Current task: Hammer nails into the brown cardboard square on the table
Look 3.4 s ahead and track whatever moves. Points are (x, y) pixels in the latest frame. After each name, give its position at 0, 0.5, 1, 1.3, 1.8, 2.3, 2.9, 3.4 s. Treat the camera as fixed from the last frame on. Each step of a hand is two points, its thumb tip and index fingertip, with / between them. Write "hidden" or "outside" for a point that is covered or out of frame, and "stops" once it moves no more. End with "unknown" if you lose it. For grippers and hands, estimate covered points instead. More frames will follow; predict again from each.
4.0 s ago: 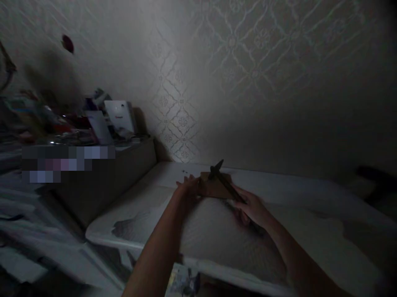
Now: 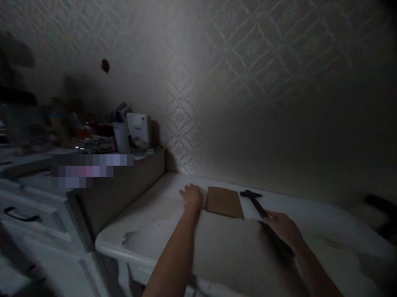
small metal nail: hidden hidden hidden hidden hidden (203, 187) (216, 196) (219, 197)
left hand: (195, 192)/(198, 191) (198, 190)/(198, 190) (196, 190)/(198, 190) (198, 191)/(199, 191) (197, 190)/(197, 191) (202, 188)/(204, 186) (220, 197)/(217, 197) (222, 197)/(217, 198)
right hand: (264, 217)/(259, 213) (264, 218)/(258, 215) (235, 216)/(234, 202) (230, 221)/(228, 209) (232, 223)/(229, 211) stops

